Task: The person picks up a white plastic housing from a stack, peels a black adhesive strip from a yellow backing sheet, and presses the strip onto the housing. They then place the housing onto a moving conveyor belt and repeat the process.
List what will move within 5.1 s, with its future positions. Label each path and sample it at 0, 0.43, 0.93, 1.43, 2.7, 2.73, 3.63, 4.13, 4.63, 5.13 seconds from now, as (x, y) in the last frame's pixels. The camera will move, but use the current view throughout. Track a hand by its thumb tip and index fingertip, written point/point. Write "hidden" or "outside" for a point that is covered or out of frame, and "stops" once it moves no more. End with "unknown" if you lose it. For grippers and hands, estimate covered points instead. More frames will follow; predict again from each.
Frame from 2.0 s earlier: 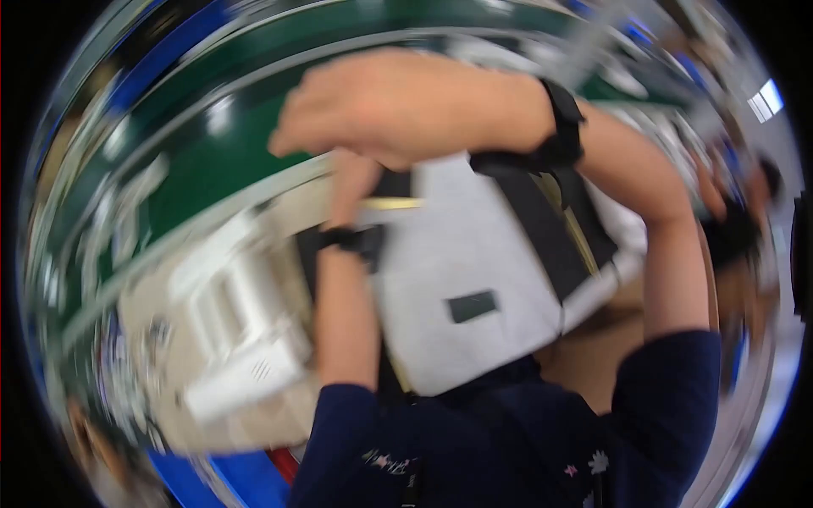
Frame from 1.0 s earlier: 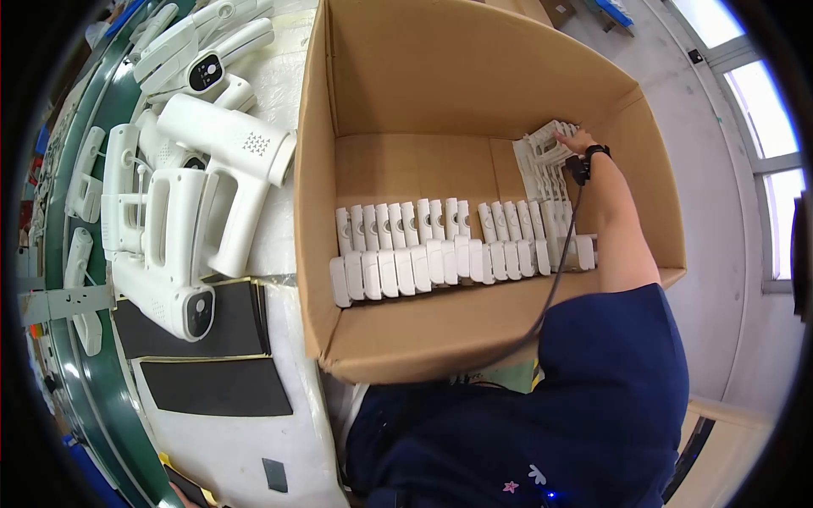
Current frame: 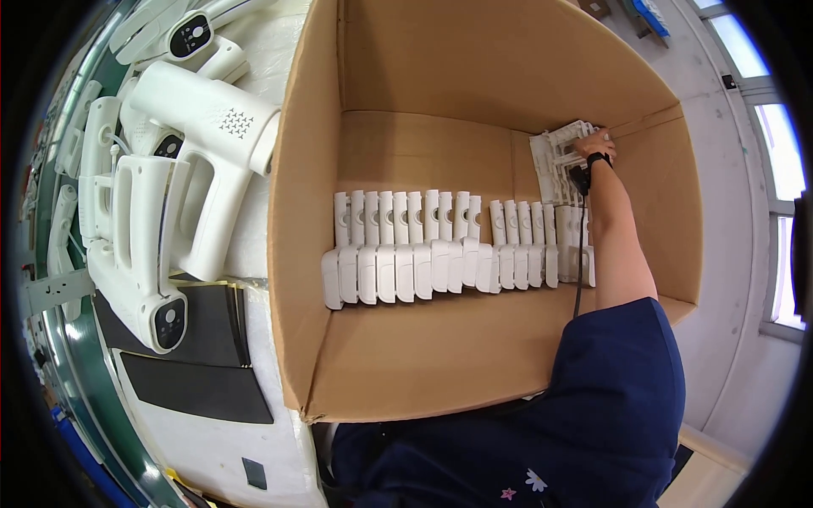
stack of white plastic housing shells: (560, 157) (560, 156) (579, 156) (621, 84) outside outside outside outside outside outside
yellow backing sheet with black adhesive strips: (188, 489) (188, 489) (188, 489) (224, 501) (236, 482) stops
right hand: (577, 141)/(609, 129) (578, 143)/(606, 133) (603, 130)/(628, 116) unknown

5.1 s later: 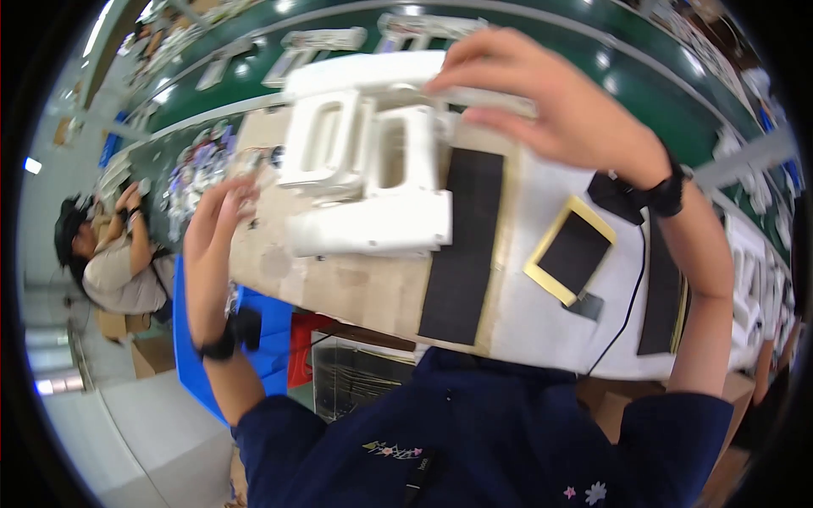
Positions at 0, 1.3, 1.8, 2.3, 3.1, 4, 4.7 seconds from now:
white plastic housing shell: (346, 86) (346, 86) (346, 86) (346, 86) (346, 86) (346, 86) (468, 3)
yellow backing sheet with black adhesive strips: (572, 250) (594, 221) (590, 189) (578, 175) (577, 171) (580, 172) (582, 175)
left hand: (240, 199)/(257, 185) (620, 230)/(604, 194) (618, 174)/(607, 159) (587, 140)/(584, 132) (583, 134)/(576, 133) stops
right hand: (476, 119)/(439, 90) (632, 200)/(618, 204) (623, 159)/(612, 158) (590, 83)/(593, 88) (484, 29)/(489, 18) (467, 60)/(460, 49) (501, 16)/outside

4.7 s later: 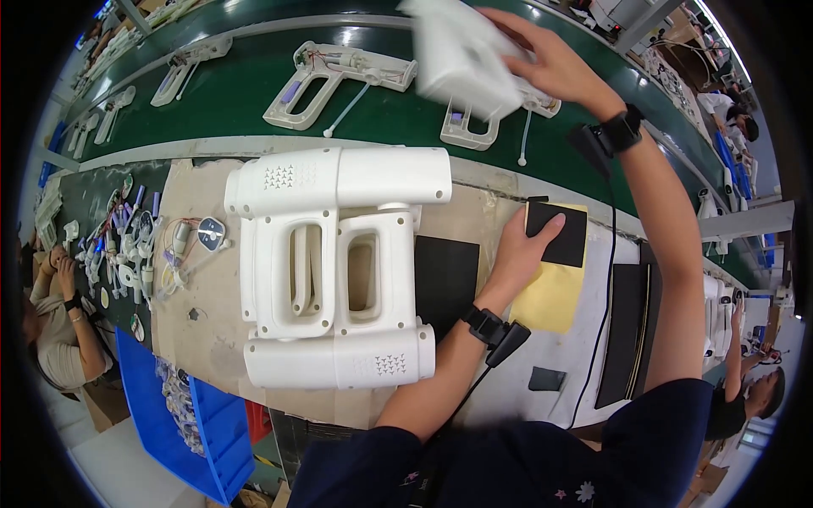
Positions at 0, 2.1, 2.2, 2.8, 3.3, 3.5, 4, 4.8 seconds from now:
white plastic housing shell: (460, 53) (564, 115) stops
yellow backing sheet with black adhesive strips: (553, 258) (552, 262) (550, 262) (546, 255) (546, 254) (546, 243) (542, 247) (543, 239)
small black adhesive strip: hidden hidden hidden hidden hidden hidden (544, 197) (401, 98)
left hand: (555, 218)/(549, 211) (564, 224)/(550, 203) (566, 223)/(553, 202) (550, 218)/(545, 207) (552, 218)/(545, 212) (543, 204)/(529, 193) (537, 206)/(532, 199) (533, 201)/(524, 198)
right hand: (492, 71)/(471, 16) (551, 207)/(541, 198) (556, 209)/(545, 198) (429, 70)/(427, 55) (429, 75)/(428, 62) (502, 135)/(496, 128) (559, 202)/(549, 193) (414, 98)/(395, 96)

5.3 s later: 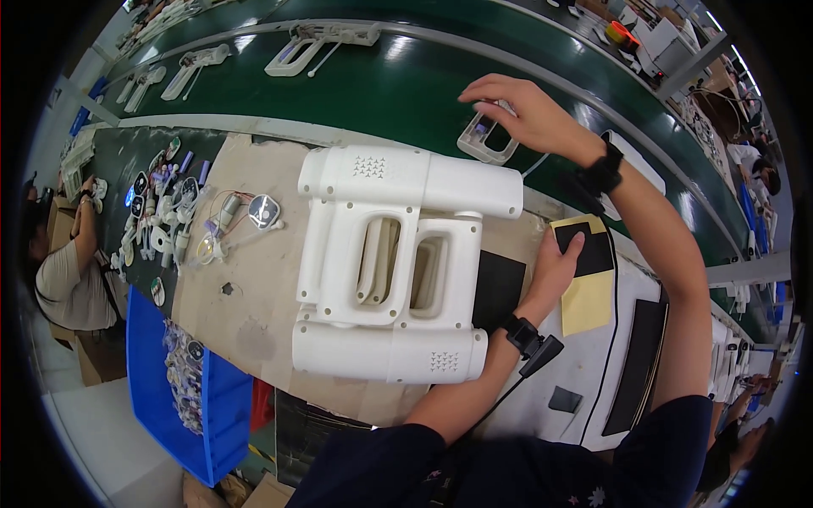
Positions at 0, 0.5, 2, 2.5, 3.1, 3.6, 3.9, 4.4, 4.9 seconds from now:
white plastic housing shell: (391, 197) (409, 144) (541, 130) (548, 116) (557, 120) stops
yellow backing sheet with black adhesive strips: (584, 267) (583, 278) (581, 267) (580, 267) (569, 273) (562, 280) (560, 273) (548, 273) (553, 280)
left hand: (580, 235)/(570, 228) (572, 237)/(562, 225) (578, 235)/(571, 231) (576, 229)/(571, 227) (576, 226)/(570, 223) (577, 236)/(570, 234) (567, 234)/(561, 220) (556, 224)/(553, 231) (565, 228)/(559, 238)
right hand: (491, 105)/(466, 95) (467, 159)/(456, 89) (572, 108)/(579, 121) (582, 116)/(584, 98) (581, 220)/(565, 217) (582, 221)/(571, 209) (582, 215)/(573, 204) (571, 212)/(560, 204) (575, 222)/(560, 209)

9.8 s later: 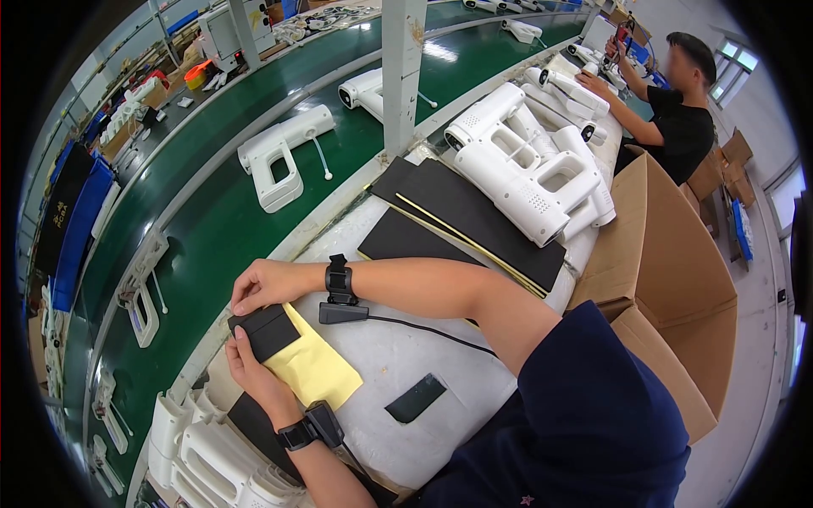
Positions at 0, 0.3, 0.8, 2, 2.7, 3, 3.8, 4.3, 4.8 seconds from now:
yellow backing sheet with black adhesive strips: (295, 353) (295, 352) (294, 351) (294, 350) (304, 347) (307, 348) (307, 335) (301, 331) (293, 332)
small black adhesive strip: hidden hidden hidden hidden (246, 327) (250, 322) (254, 253) (213, 207) (182, 200)
left hand: (236, 331)/(247, 331) (236, 331)/(249, 332) (236, 331)/(247, 330) (237, 330)/(248, 335) (249, 327)/(258, 325) (252, 324)/(260, 321) (256, 315)/(261, 310) stops

